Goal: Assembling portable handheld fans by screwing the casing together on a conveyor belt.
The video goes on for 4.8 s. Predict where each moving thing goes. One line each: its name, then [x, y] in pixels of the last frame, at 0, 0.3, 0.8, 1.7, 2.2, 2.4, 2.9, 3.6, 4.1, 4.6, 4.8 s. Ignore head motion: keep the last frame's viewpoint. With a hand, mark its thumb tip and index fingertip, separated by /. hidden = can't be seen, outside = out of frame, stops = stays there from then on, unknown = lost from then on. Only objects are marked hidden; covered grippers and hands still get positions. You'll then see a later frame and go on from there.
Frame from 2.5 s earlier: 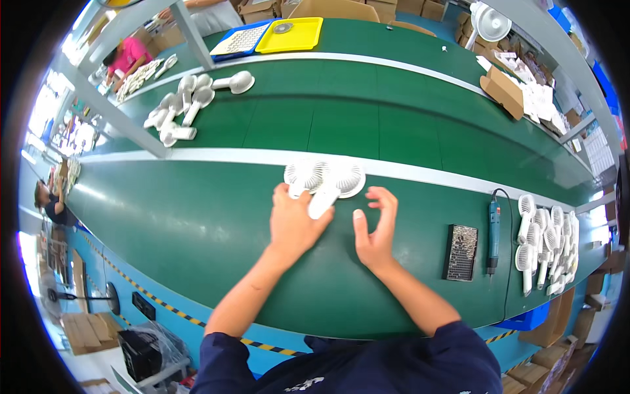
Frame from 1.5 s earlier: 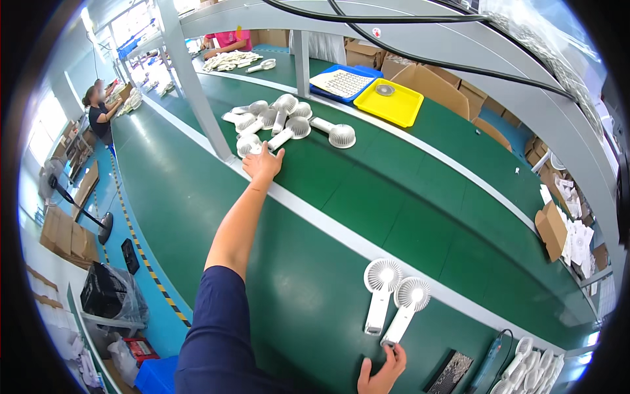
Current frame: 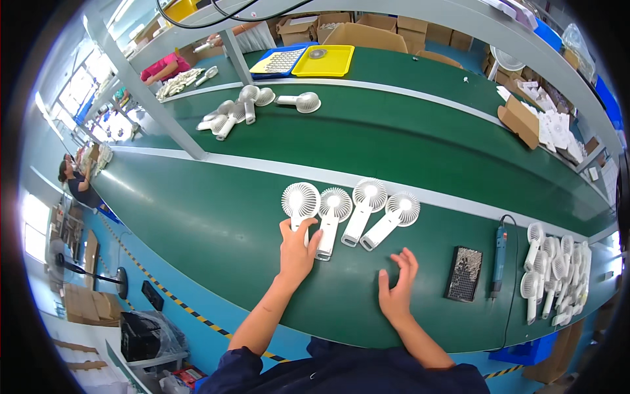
white handheld fan: [332, 217] [333, 215] [347, 226] stops
white handheld fan: [300, 207] [313, 184] [324, 192] stops
white handheld fan: hidden hidden hidden [285, 199] [296, 218] stops
white handheld fan: hidden hidden hidden hidden hidden hidden [279, 116] [266, 178] [273, 201] [278, 188] [278, 188]
white handheld fan: hidden hidden hidden hidden hidden hidden [261, 120] [248, 171] [248, 206] [254, 217] [255, 218]
left hand: [321, 234]/[314, 220] [321, 214]/[318, 198] [308, 201]/[303, 179] [287, 215]/[273, 205] [286, 193]/[266, 178] [285, 129]/[266, 126] [277, 138]/[265, 134] [274, 194]/[256, 188] [276, 236]/[265, 235] [268, 253]/[268, 241] [250, 243]/[248, 228]
right hand: [382, 273]/[394, 255] [392, 216]/[422, 199] [400, 259]/[425, 238] [391, 259]/[412, 240] [399, 253]/[417, 236] [397, 256]/[413, 239] [397, 259]/[414, 242] [392, 253]/[412, 236] [389, 251]/[409, 233] [391, 252]/[410, 233] [395, 254]/[412, 236]

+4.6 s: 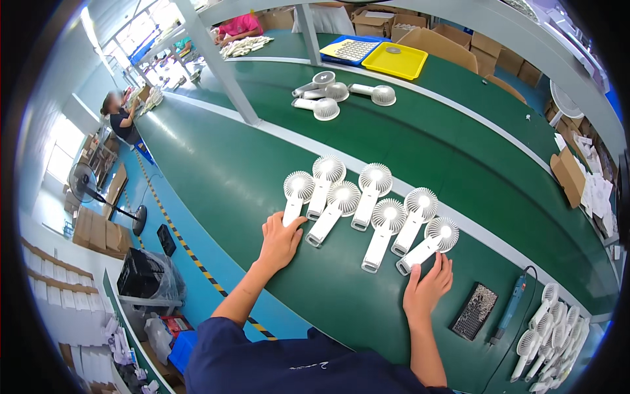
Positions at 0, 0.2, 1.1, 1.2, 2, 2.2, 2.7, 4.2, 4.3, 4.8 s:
white handheld fan: [321, 108] [321, 108] [342, 110] [345, 111] [350, 233] stops
white handheld fan: [332, 93] [332, 93] [337, 92] [336, 87] [314, 201] [314, 206] stops
white handheld fan: [318, 81] [318, 81] [318, 81] [318, 81] [318, 81] [318, 81] [342, 93] [471, 292] [465, 298] [458, 322]
white handheld fan: [376, 94] [376, 94] [376, 94] [376, 94] [376, 94] [376, 94] [376, 94] [478, 321] [472, 322] [477, 321]
left hand: [299, 233]/[303, 221] [285, 219]/[288, 203] [337, 123]/[328, 113] [335, 130]/[329, 114] [343, 246]/[314, 217] [340, 192]/[323, 160] [323, 107]/[322, 94] [434, 312]/[431, 299] [430, 315]/[426, 303] [398, 333]/[411, 304]
right hand: [417, 268]/[440, 255] [420, 271]/[441, 259] [414, 272]/[437, 262] [417, 269]/[438, 259] [416, 265]/[436, 253] [416, 268]/[438, 256] [408, 279]/[431, 269] [424, 321]/[428, 307] [427, 317]/[425, 306] [434, 321]/[438, 315]

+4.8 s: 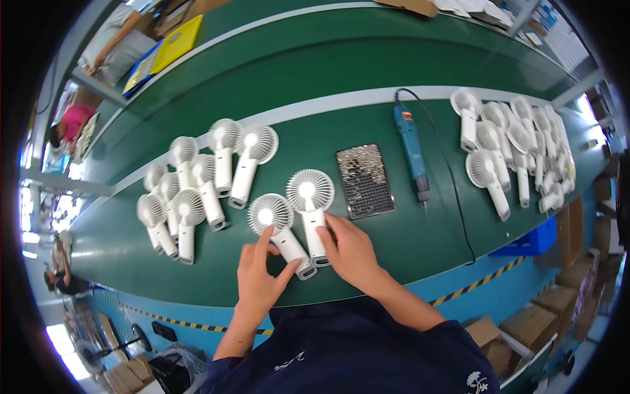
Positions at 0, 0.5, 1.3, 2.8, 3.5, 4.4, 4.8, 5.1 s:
white handheld fan: [278, 228] [260, 213] hidden [255, 202] [257, 204] [256, 205] stops
white handheld fan: [312, 207] [301, 194] hidden [302, 186] stops
teal electric screwdriver: [411, 150] [412, 141] [430, 177] [418, 184] [429, 190] [428, 185] [425, 219] [415, 213]
left hand: [299, 266]/[279, 231] [341, 252]/[334, 210] unknown
right hand: [323, 229]/[327, 218] [406, 151]/[416, 147] [475, 218]/[402, 151] [470, 207]/[383, 177] [482, 200]/[419, 164] [477, 191]/[422, 161] [472, 267]/[400, 192] [458, 267]/[387, 189]

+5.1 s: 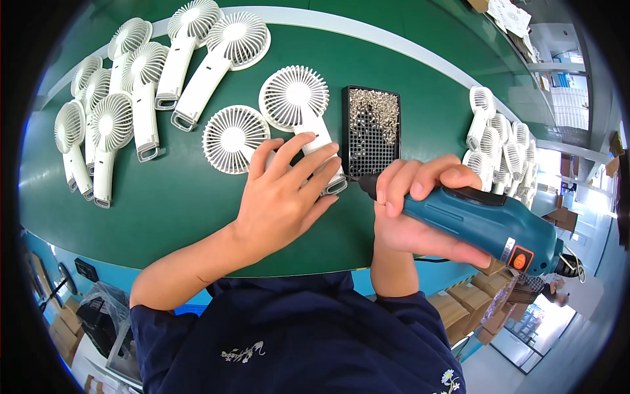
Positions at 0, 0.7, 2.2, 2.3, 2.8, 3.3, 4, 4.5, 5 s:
teal electric screwdriver: [472, 219] [465, 224] [473, 214] [469, 224] [461, 239] [441, 259] [476, 204] [475, 211] [469, 217]
right hand: [481, 283]/[455, 177] [479, 290]/[447, 181] [514, 256]/[472, 183] [508, 270]/[467, 194] [483, 300]/[448, 195] [432, 289]/[420, 215] [497, 260]/[470, 157] [518, 254]/[488, 175] [510, 263]/[473, 183]

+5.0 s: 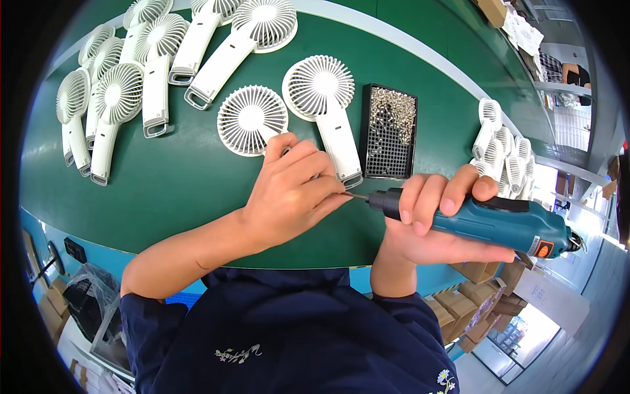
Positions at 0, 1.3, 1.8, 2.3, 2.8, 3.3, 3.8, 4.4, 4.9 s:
teal electric screwdriver: [477, 221] [457, 243] [486, 233] [483, 214] [488, 225] [477, 212] [458, 273] [443, 268] [446, 267]
left hand: [337, 199]/[336, 191] [323, 196]/[326, 185] [324, 196]/[329, 184] [311, 203]/[329, 184] [332, 210]/[349, 186] [332, 216]/[328, 207] [312, 210]/[318, 197] [313, 202]/[317, 190] [313, 198]/[322, 180]
right hand: [510, 267]/[486, 188] [476, 307]/[433, 197] [508, 286]/[498, 198] [501, 265]/[486, 174] [521, 267]/[508, 193] [520, 249]/[489, 176] [473, 316]/[439, 235] [458, 334]/[425, 223] [469, 325]/[440, 229]

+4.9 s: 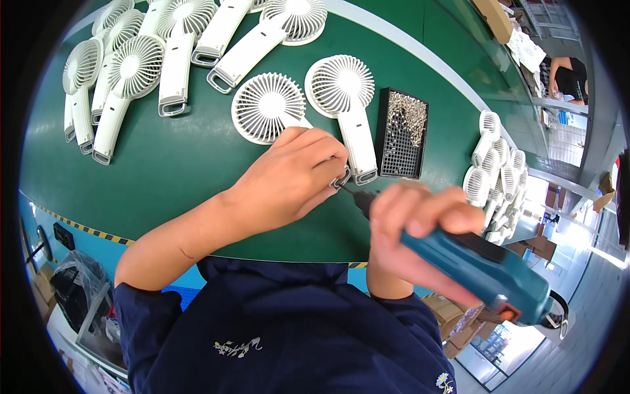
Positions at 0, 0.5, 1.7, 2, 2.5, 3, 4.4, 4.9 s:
white handheld fan: [273, 37] [273, 37] [273, 37] [273, 37] hidden hidden [333, 106] [339, 130]
white handheld fan: [225, 24] [225, 24] [225, 24] [225, 24] hidden hidden [288, 54] [282, 99]
white handheld fan: [281, 118] [267, 142] [295, 166] [302, 161] [485, 169] [482, 185] hidden hidden
white handheld fan: [346, 108] [346, 108] [346, 104] [343, 95] [509, 150] [495, 179] hidden hidden
teal electric screwdriver: [461, 258] [386, 188] [387, 197] [399, 222] [391, 232] [387, 241] [513, 219] [498, 167]
left hand: [325, 193]/[337, 176] [314, 200]/[340, 181] [279, 169]/[308, 148] [284, 165]/[312, 144] [479, 171]/[488, 172] [475, 181]/[499, 183] [308, 148]/[296, 103] [336, 215]/[356, 159]
right hand: [477, 313]/[459, 222] [352, 203]/[358, 196] [364, 205]/[360, 200] [382, 222]/[378, 215] [376, 228]/[380, 218] [370, 238]/[374, 227] [503, 264]/[512, 183] [502, 211]/[490, 133]

